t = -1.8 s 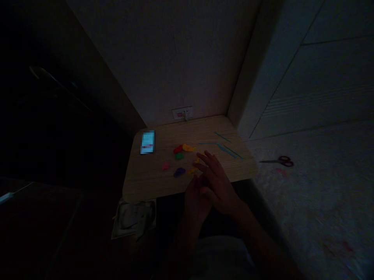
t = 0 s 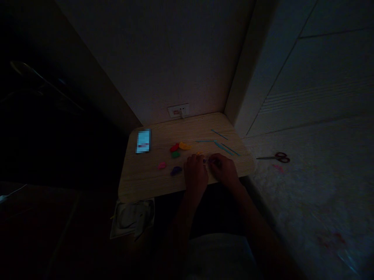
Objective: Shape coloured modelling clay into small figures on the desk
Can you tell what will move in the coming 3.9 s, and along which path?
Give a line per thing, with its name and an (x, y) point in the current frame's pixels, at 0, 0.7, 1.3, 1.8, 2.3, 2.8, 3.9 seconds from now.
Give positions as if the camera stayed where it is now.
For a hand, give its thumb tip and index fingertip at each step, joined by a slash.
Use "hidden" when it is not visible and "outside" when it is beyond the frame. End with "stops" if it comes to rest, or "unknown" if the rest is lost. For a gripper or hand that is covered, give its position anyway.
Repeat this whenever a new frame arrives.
left hand: (203, 165)/(208, 159) (208, 163)/(209, 159) (208, 165)/(208, 160) (209, 166)/(209, 163) (206, 166)/(207, 163) (200, 166)/(202, 163) (179, 172)/(177, 166)
right hand: (211, 162)/(208, 159) (214, 161)/(211, 157) (213, 163)/(211, 160) (214, 164)/(208, 162) (212, 165)/(207, 163) (211, 164)/(207, 161) (205, 163)/(199, 160)

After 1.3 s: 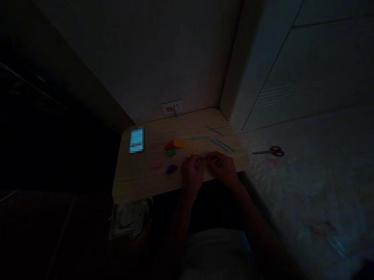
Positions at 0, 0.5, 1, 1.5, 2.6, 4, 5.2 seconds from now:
large purple clay lump: (171, 169) (171, 169) (171, 169) (171, 169) (173, 169) (187, 175) (172, 172)
small purple clay figure: (204, 159) (205, 160) (203, 161) (203, 162) (197, 161) stops
left hand: (204, 162)/(204, 158) (205, 163)/(205, 160) (201, 164)/(203, 161) (196, 164)/(197, 161) (175, 171)/(173, 165) (190, 175)/(188, 176) (172, 173)/(173, 171)
right hand: (209, 161)/(206, 157) (210, 161)/(204, 159) (208, 162)/(202, 160) (207, 161)/(203, 159) (201, 160)/(194, 158) (201, 163)/(199, 163) (217, 153)/(215, 155)

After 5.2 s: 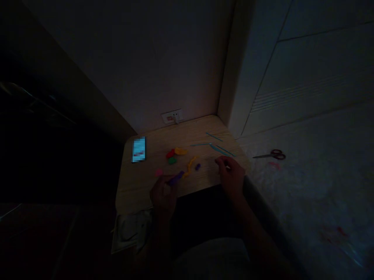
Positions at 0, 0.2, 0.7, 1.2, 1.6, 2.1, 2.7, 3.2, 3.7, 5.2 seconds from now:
small purple clay piece: (217, 161) (218, 162) (208, 168) (207, 171) (204, 171) hidden hidden hidden hidden (192, 184)
left hand: (175, 180)/(175, 179) (168, 179)/(169, 175) (168, 181)/(168, 175) (176, 184)/(174, 175) (184, 180)/(185, 176) (193, 177)/(188, 175) (194, 183)/(184, 179) (195, 187)/(187, 177) (193, 183)/(187, 176) (191, 185)/(185, 174)
right hand: (218, 159)/(216, 161) (220, 159)/(216, 161) (207, 166)/(207, 167) (207, 167)/(205, 168) (203, 169)/(199, 165) (195, 179)/(184, 170) (193, 183)/(189, 183) (190, 188)/(185, 187) (191, 184)/(187, 181) (189, 189)/(185, 181)

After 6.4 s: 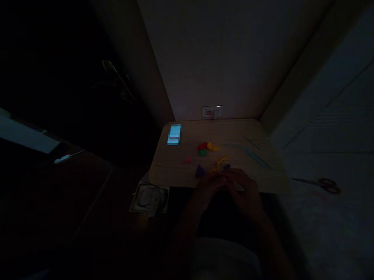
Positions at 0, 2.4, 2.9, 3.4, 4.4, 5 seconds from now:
right hand: (225, 181)/(220, 175) (201, 209)/(204, 165) (200, 194)/(204, 160) (197, 191)/(201, 159) (227, 180)/(225, 176) (228, 180)/(222, 173)

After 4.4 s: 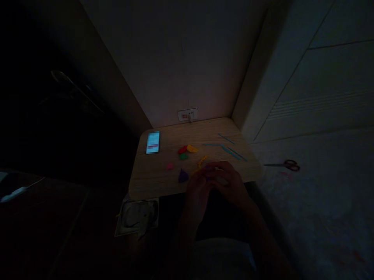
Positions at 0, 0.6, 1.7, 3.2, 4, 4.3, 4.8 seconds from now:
small purple clay piece: (208, 178) (210, 180) (209, 179) (218, 163) hidden hidden hidden
left hand: (207, 176)/(206, 170) (210, 180)/(207, 175) (209, 180)/(206, 174) (211, 164)/(210, 160) (209, 165)/(204, 162) (209, 165)/(206, 162) (211, 167)/(206, 165)
right hand: (208, 180)/(205, 177) (208, 180)/(201, 175) (208, 183)/(204, 176) (219, 164)/(218, 162) (213, 167)/(212, 164) (215, 166)/(211, 164) (214, 167)/(210, 167)

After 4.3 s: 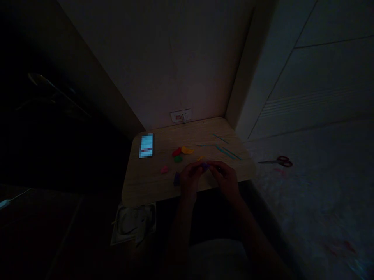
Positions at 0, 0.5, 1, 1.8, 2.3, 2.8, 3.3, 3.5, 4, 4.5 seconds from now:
large purple clay lump: (176, 180) (176, 180) (176, 180) (178, 179) (178, 178) (182, 180) (177, 176) (178, 182) (187, 182) (181, 180)
left hand: (204, 166)/(201, 163) (207, 169)/(202, 166) (203, 169)/(198, 166) (191, 167)/(191, 167) (179, 175)/(182, 169) (183, 183)/(187, 172) (181, 177)/(179, 171) (181, 180)/(180, 174) (192, 182)/(191, 175) (186, 179)/(183, 176)
right hand: (210, 167)/(207, 165) (209, 169)/(206, 168) (212, 167)/(207, 165) (212, 168)/(208, 161) (211, 168)/(209, 163) (208, 166)/(207, 163) (204, 167)/(203, 164) (192, 177)/(191, 172) (191, 180)/(191, 177) (212, 165)/(211, 165)

